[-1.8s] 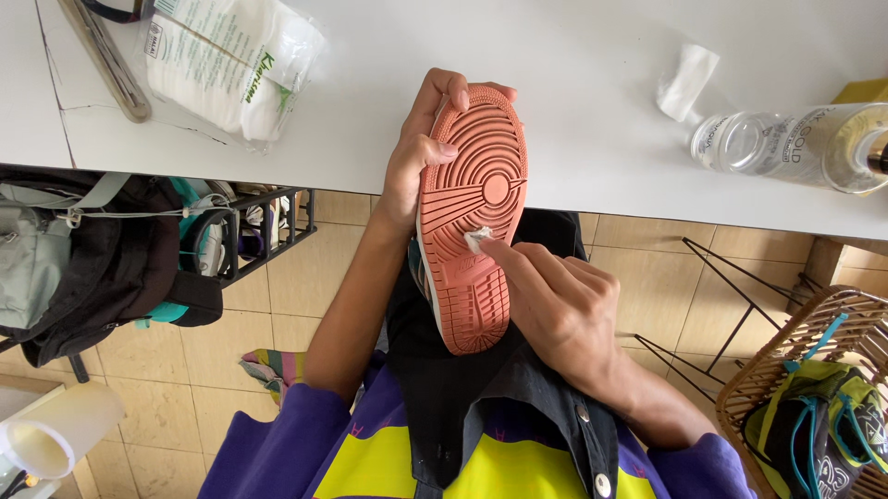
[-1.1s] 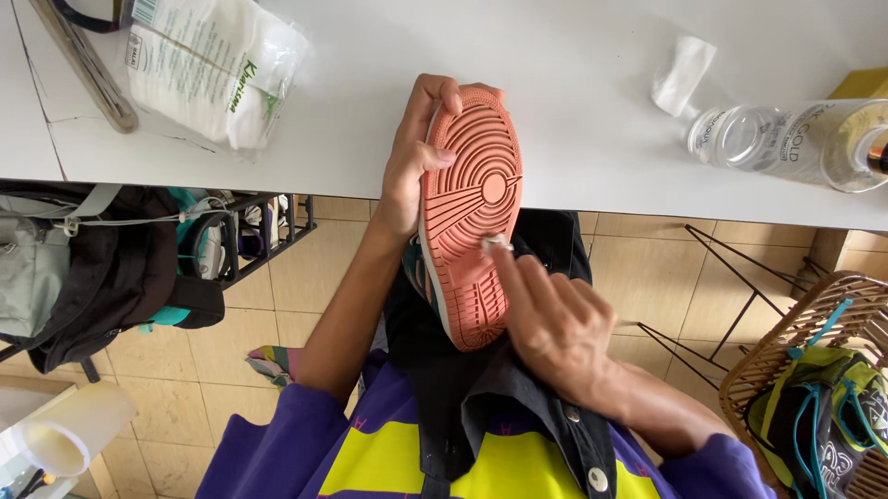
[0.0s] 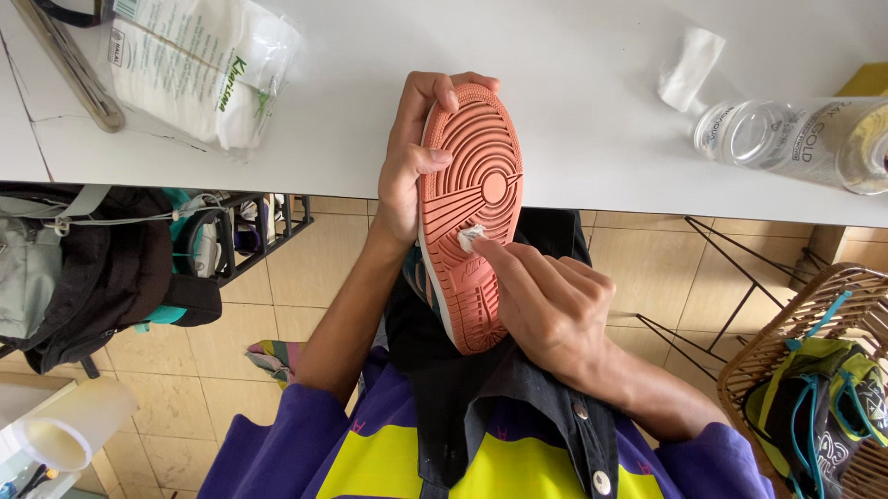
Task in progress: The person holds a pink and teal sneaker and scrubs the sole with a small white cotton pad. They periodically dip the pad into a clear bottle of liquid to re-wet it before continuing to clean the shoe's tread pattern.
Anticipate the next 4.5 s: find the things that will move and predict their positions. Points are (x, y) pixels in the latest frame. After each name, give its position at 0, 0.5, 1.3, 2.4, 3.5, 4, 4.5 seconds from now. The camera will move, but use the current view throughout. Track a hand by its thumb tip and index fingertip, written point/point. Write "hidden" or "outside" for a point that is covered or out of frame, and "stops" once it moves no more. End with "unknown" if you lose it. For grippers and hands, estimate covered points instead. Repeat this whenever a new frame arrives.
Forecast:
small white cotton wad: (470, 238) (487, 239) (517, 240) (468, 230) (530, 232) (514, 240) (557, 211)
left hand: (445, 158)/(450, 110) (448, 151)/(454, 104) (447, 160)/(454, 114) (449, 153)/(458, 110) (456, 161)/(466, 115) (461, 155)/(473, 110) (461, 158)/(478, 115)
right hand: (518, 251)/(480, 245) (516, 248)/(488, 236) (539, 245)/(529, 239) (520, 251)/(474, 237) (557, 239)/(540, 225) (545, 243)/(523, 243) (600, 213)/(564, 215)

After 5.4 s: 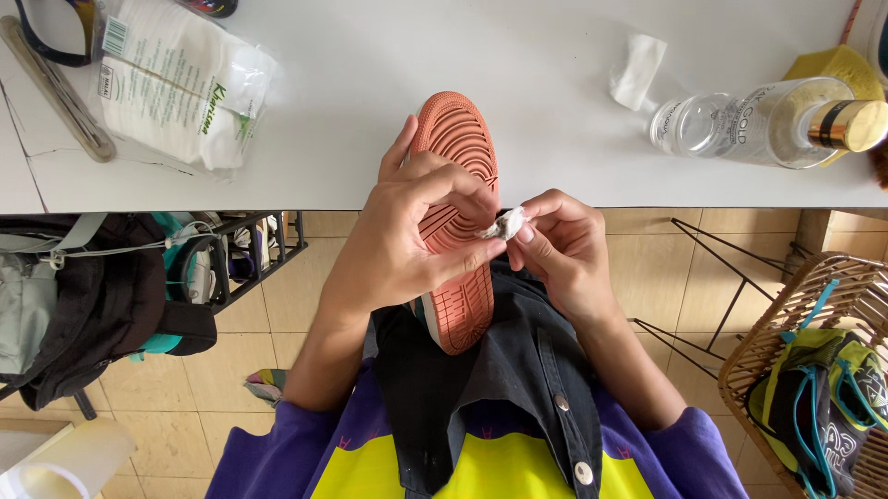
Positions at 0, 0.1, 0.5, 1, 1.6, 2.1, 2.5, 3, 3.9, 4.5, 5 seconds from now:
pink and teal sneaker: (455, 222) (455, 224) (451, 223) (450, 223) (452, 222) (449, 222) (448, 220) (438, 212) (438, 214) (446, 212) (444, 200)
small white cotton wad: (508, 223) (506, 225) (505, 206) (492, 199) (480, 218) (462, 231) (454, 234) (439, 215) (459, 231) (463, 224) (449, 213)
left hand: (507, 245)/(495, 212) (512, 252)/(508, 215) (505, 219)/(481, 197) (489, 211)/(483, 202) (481, 222)/(480, 212) (447, 181)/(461, 152) (435, 168)/(444, 140) (420, 163)/(413, 137) (423, 164)/(415, 145) (427, 166)/(421, 142) (426, 158)/(420, 138)
right hand: (519, 226)/(517, 223) (516, 229)/(514, 226) (516, 219)/(524, 211) (511, 206)/(505, 213) (479, 213)/(486, 202) (486, 227)/(468, 231) (485, 232)/(461, 236) (480, 220)/(444, 219) (503, 236)/(459, 236) (491, 227)/(476, 227) (477, 226)/(453, 216)

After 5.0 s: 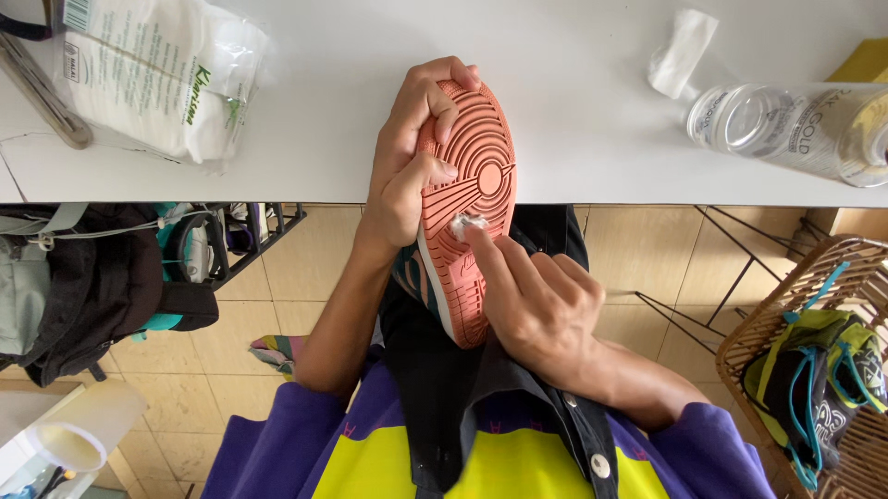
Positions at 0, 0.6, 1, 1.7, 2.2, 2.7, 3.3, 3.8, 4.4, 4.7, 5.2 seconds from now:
pink and teal sneaker: (463, 215) (468, 235) (475, 227) (471, 215) (478, 225) (481, 239) (495, 250) (482, 245) (475, 230) stops
small white cotton wad: (468, 226) (553, 202) (524, 230) (523, 227) (521, 223) (544, 222) (540, 218) (498, 235) (492, 235) (489, 230) (484, 228)
left hand: (445, 168)/(438, 144) (450, 177)/(444, 150) (454, 173)/(446, 149) (452, 168)/(445, 144) (475, 170)/(472, 149) (483, 167)/(493, 120) (532, 215)/(527, 207) (483, 144)/(506, 87) (472, 141)/(476, 120) (474, 143)/(472, 128) (468, 146)/(465, 129)
right hand: (499, 243)/(471, 228) (613, 222)/(556, 210) (547, 231)/(538, 232) (549, 222)/(538, 227) (572, 225)/(528, 223) (557, 225)/(553, 220) (513, 271)/(548, 193) (530, 240)/(509, 247) (536, 250)/(502, 241) (532, 252)/(498, 239) (527, 253)/(493, 240)

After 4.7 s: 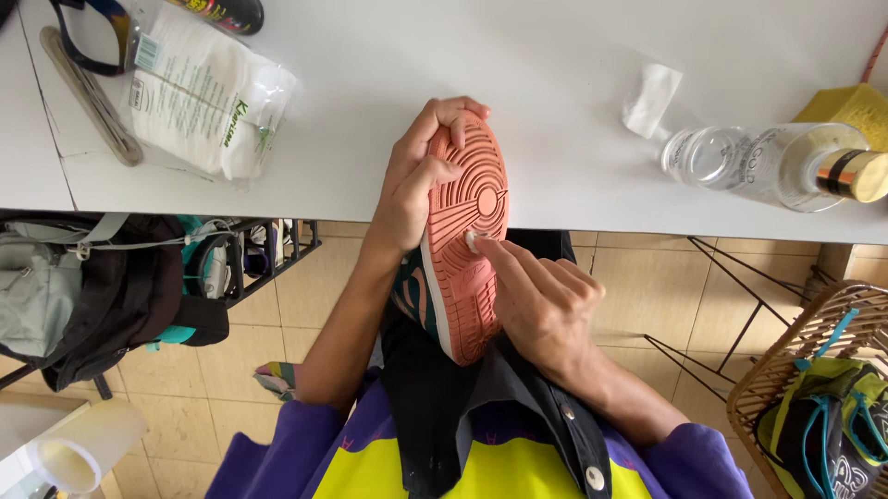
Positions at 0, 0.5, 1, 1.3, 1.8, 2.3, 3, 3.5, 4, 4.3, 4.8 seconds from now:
small white cotton wad: (473, 240) (469, 238) (506, 242) (499, 244) (472, 240) (504, 241) (463, 236) (459, 238) (504, 235) (516, 235) (507, 235)
left hand: (459, 161)/(459, 149) (455, 164)/(453, 150) (456, 177)/(459, 156) (441, 182)/(444, 156) (450, 177)/(452, 156) (452, 178)/(471, 146) (440, 171)/(444, 149) (443, 179)/(464, 143) (452, 173)/(465, 147) (446, 174)/(445, 154) (456, 173)/(454, 154)
right hand: (512, 262)/(481, 248) (506, 261)/(476, 248) (533, 241)/(512, 243) (522, 250)/(504, 244) (498, 244)/(476, 243) (555, 261)/(504, 247) (499, 243)/(467, 241) (494, 244)/(462, 242) (546, 239)/(505, 237) (548, 242)/(525, 236) (563, 255)/(503, 235)

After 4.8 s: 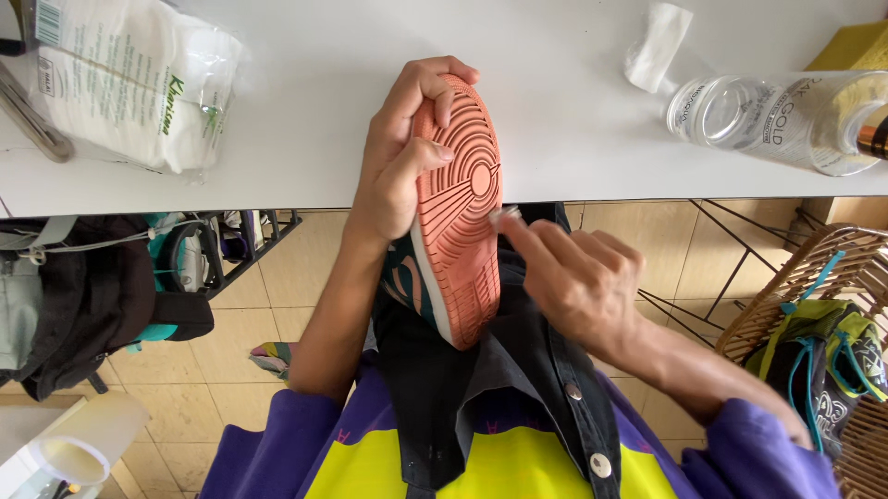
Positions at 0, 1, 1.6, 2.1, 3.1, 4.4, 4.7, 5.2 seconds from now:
pink and teal sneaker: (454, 215) (455, 218) (461, 233) (464, 231) (471, 239) (464, 211) (457, 225) (460, 250)
small white cotton wad: (502, 216) (479, 228) (524, 203) (512, 226) (524, 220) (467, 222) (486, 242) (511, 265)
left hand: (442, 152)/(438, 129) (438, 153)/(436, 128) (445, 158)/(447, 134) (447, 159)/(445, 134) (450, 160)/(446, 138) (442, 144)/(441, 119) (474, 193)/(470, 157) (513, 294)/(491, 245)
right hand: (565, 235)/(498, 217) (507, 233)/(492, 227) (563, 206)/(534, 213) (535, 229)/(528, 237) (556, 213)/(552, 227) (493, 222)/(483, 224) (502, 238)/(494, 249) (542, 261)/(530, 267)

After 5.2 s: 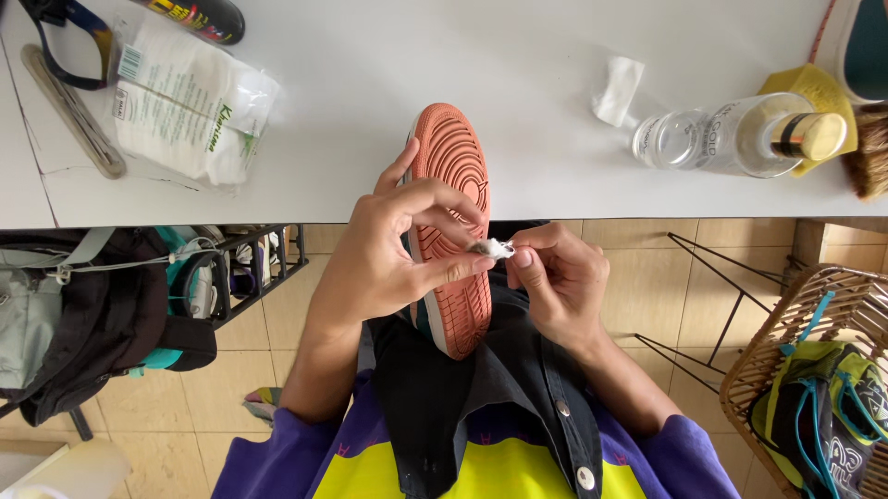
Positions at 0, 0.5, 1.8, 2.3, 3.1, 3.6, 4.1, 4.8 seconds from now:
pink and teal sneaker: (450, 231) (450, 239) (451, 231) (449, 225) (445, 209) stops
small white cotton wad: (494, 249) (491, 238) (482, 230) (483, 232) (462, 224) (459, 219) (474, 217) (475, 225)
left hand: (495, 271)/(475, 227) (488, 249)/(475, 233) (479, 242)/(467, 232) (453, 220)/(450, 130) (436, 141)/(438, 118) (439, 141)/(440, 124) (427, 152)/(427, 125) (428, 157)/(436, 129)
right hand: (520, 247)/(512, 259) (499, 247)/(503, 240) (452, 267)/(494, 226) (485, 236)/(486, 234) (491, 226)/(467, 229) (502, 240)/(463, 224) (494, 218)/(478, 212) (510, 227)/(469, 226)

